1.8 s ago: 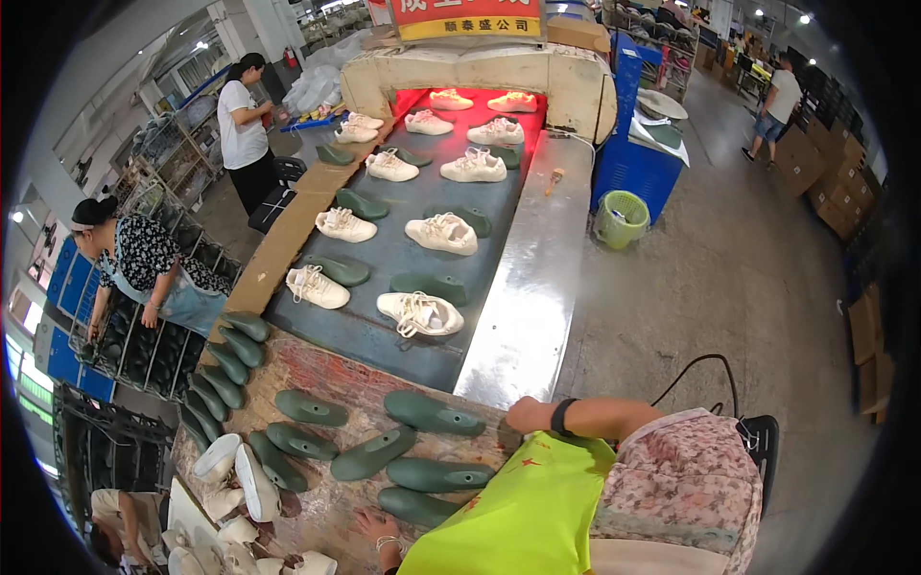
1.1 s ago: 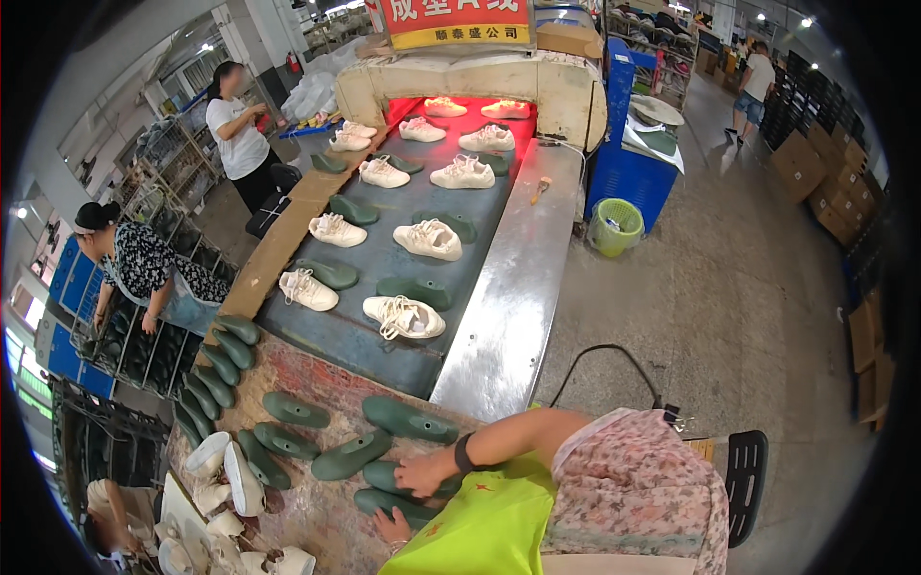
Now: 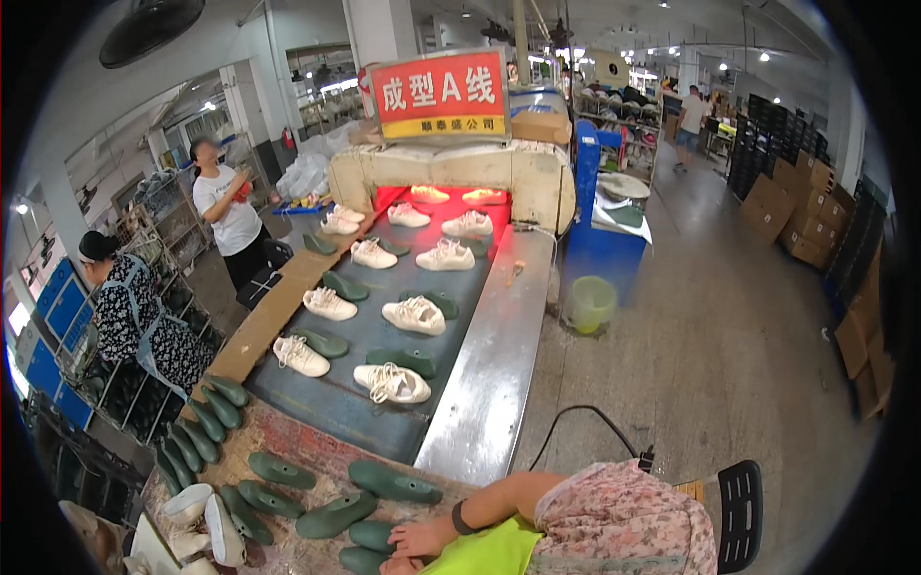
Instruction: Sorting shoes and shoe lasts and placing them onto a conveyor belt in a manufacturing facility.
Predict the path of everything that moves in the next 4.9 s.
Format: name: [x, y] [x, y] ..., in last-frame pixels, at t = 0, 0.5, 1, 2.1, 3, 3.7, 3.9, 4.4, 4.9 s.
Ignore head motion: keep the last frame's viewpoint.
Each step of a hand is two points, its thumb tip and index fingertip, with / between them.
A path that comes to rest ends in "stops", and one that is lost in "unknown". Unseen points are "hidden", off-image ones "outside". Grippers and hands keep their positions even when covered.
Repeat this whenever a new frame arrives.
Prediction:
left hand: [419, 555]/[412, 553] [422, 561]/[416, 560] outside/[413, 561] outside outside outside outside outside outside
right hand: [414, 557]/[395, 555] [424, 571]/[415, 568] [471, 536]/[476, 549] outside [524, 574]/[522, 570] [535, 561]/[528, 561] [530, 551]/[525, 547] [540, 554]/[540, 551] outside

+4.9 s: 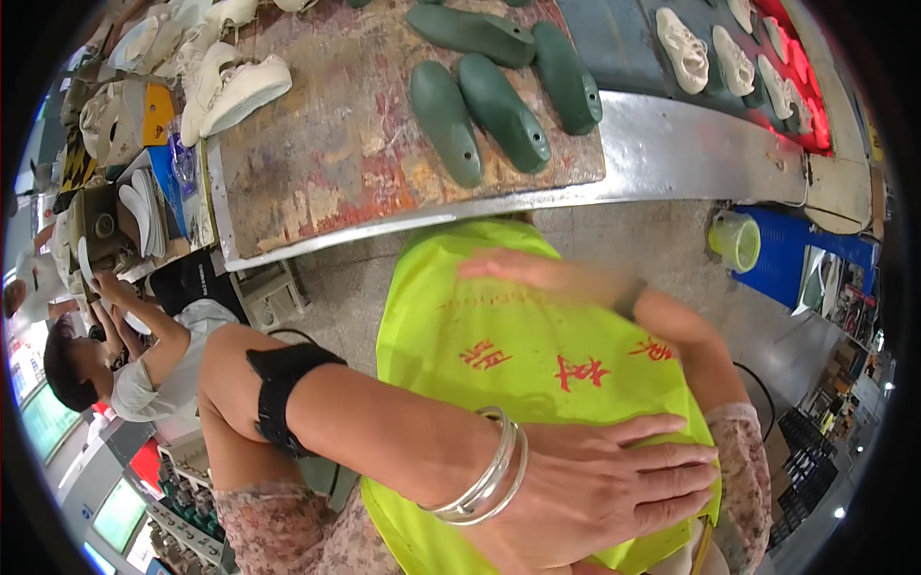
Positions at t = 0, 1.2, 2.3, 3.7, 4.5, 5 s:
white sneaker: outside outside outside outside [597, 45] [588, 12]
left hand: [610, 569]/[709, 489] [441, 278]/[459, 263] [321, 25]/outside outside outside outside
right hand: [502, 278]/[473, 282] [571, 181]/[570, 164] [634, 40]/[640, 33] outside [587, 13]/[576, 3] outside

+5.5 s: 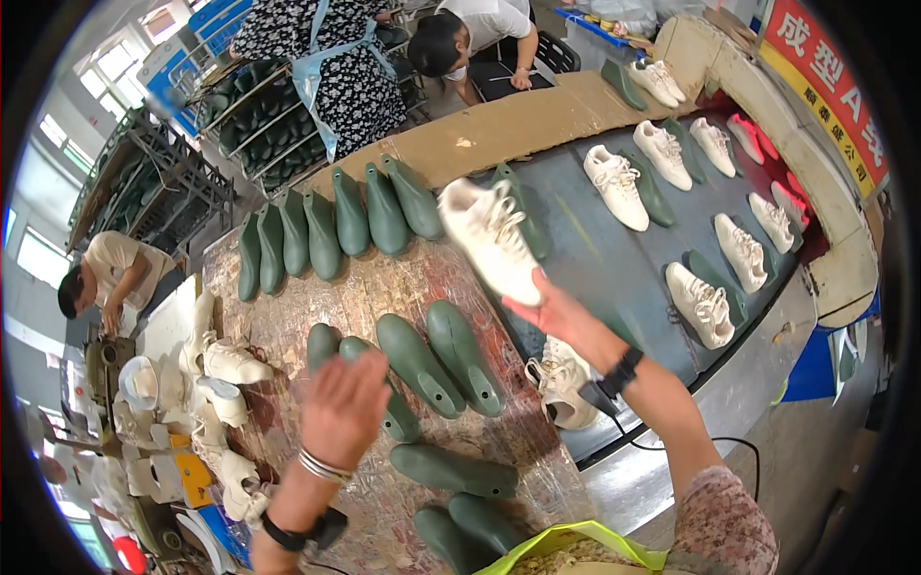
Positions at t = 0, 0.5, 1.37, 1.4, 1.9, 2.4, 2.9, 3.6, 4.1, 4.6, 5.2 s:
green shoe last: [614, 359] [614, 359] [614, 359] [614, 359] [637, 352] [705, 438] stops
white sneaker: [566, 382] [566, 382] [605, 372] [606, 374] [668, 425] stops
white sneaker: [489, 240] [489, 220] [579, 279] stops
left hand: [392, 395]/[389, 358] [432, 507]/[427, 485] outside/[481, 563] outside/[481, 563] outside outside/[496, 573] [476, 561]/[461, 540] [453, 517]/[428, 503] [450, 517]/[431, 506] [444, 519]/[431, 508] [443, 522]/[429, 511]
right hand: [534, 269]/[517, 272] [527, 241]/[516, 253] [597, 369]/[600, 356] [602, 368]/[606, 354] [615, 348]/[628, 321] [589, 448]/[582, 437] [466, 572]/[457, 549] [503, 542]/[506, 501] [505, 545]/[505, 501] stops

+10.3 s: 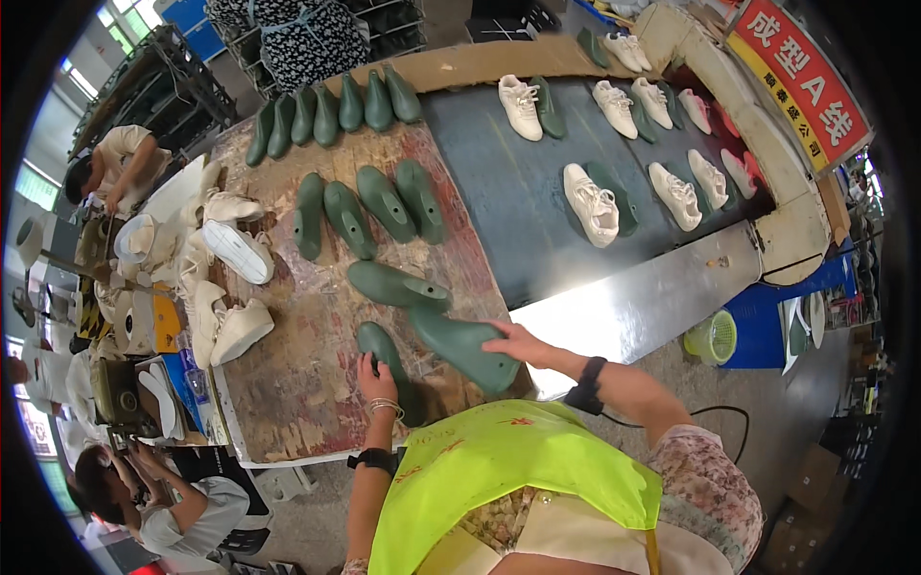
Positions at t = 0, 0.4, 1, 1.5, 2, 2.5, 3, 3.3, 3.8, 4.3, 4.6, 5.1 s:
green shoe last: [465, 349] [527, 283] [513, 228] stops
green shoe last: [403, 95] [403, 95] [403, 95] [403, 93] [474, 129] [472, 121] stops
white sneaker: [237, 252] [237, 252] [237, 252] [237, 252] [237, 252] [236, 247] [435, 132] [508, 225] [526, 236] stops
white sneaker: hidden hidden hidden hidden hidden hidden hidden hidden [206, 212] [212, 195] [333, 148] [472, 125]
left hand: [382, 365]/[370, 354] [382, 377]/[369, 367] [291, 321]/[275, 321] [301, 314]/[281, 315] [303, 307]/[283, 310] [308, 299]/[286, 305] [303, 306]/[283, 307] [294, 315]/[275, 317] [307, 305]/[286, 310] [315, 295]/[293, 300] [292, 311]/[273, 313] [286, 324]/[269, 326]
right hand: [485, 347]/[476, 323] [553, 284]/[545, 261] [545, 247]/[547, 247] [406, 97]/[427, 89] [481, 125]/[490, 109] [259, 287]/[243, 241] [465, 120]/[445, 132] [537, 226]/[517, 226] [347, 178]/[343, 165] [236, 186]/[231, 171] [392, 153]/[385, 155] [493, 146]/[486, 152]

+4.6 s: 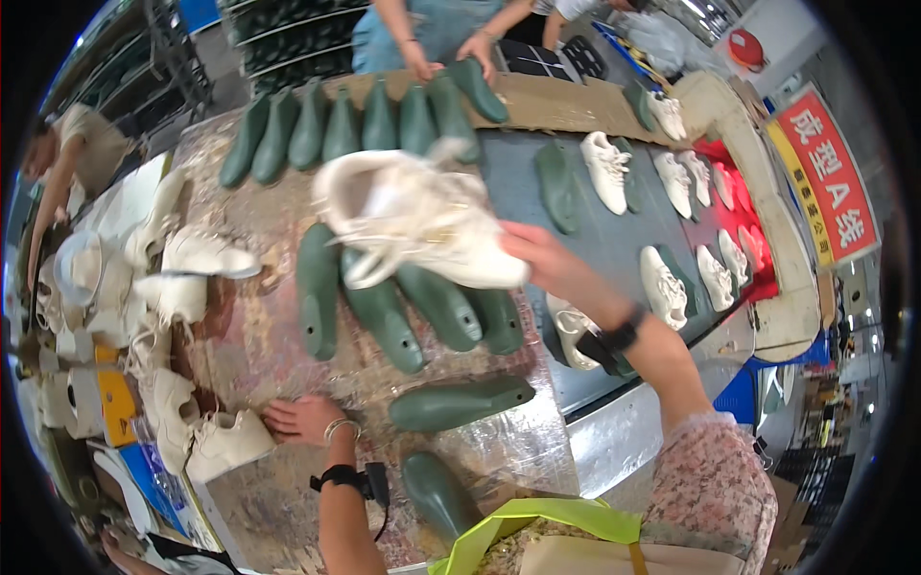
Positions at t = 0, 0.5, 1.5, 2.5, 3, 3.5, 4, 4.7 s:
green shoe last: [603, 344] [603, 344] [603, 344] [625, 295] [627, 303] stops
green shoe last: [460, 402] [460, 402] [460, 402] [460, 402] [460, 402] [455, 402] [489, 473] [489, 473]
green shoe last: [439, 305] [439, 305] [439, 305] [439, 305] [439, 305] [439, 305] [439, 305] [494, 377]
white sneaker: [574, 333] [574, 333] [574, 333] [574, 333] [607, 315] [610, 327] stops
white sneaker: [419, 218] [553, 187] [571, 189] stops
left hand: [297, 397]/[270, 399] [287, 409]/[263, 408] [275, 407]/[252, 406] [306, 391]/[279, 391] [305, 391]/[279, 392] [309, 386]/[282, 390] [311, 387]/[283, 390] [317, 379]/[287, 385]
right hand: [500, 240]/[474, 229] [564, 213]/[549, 216] [614, 274]/[622, 247] [632, 315]/[635, 315] [608, 365]/[605, 334] [499, 409]/[483, 374] [534, 448]/[523, 424] [514, 393]/[529, 371]

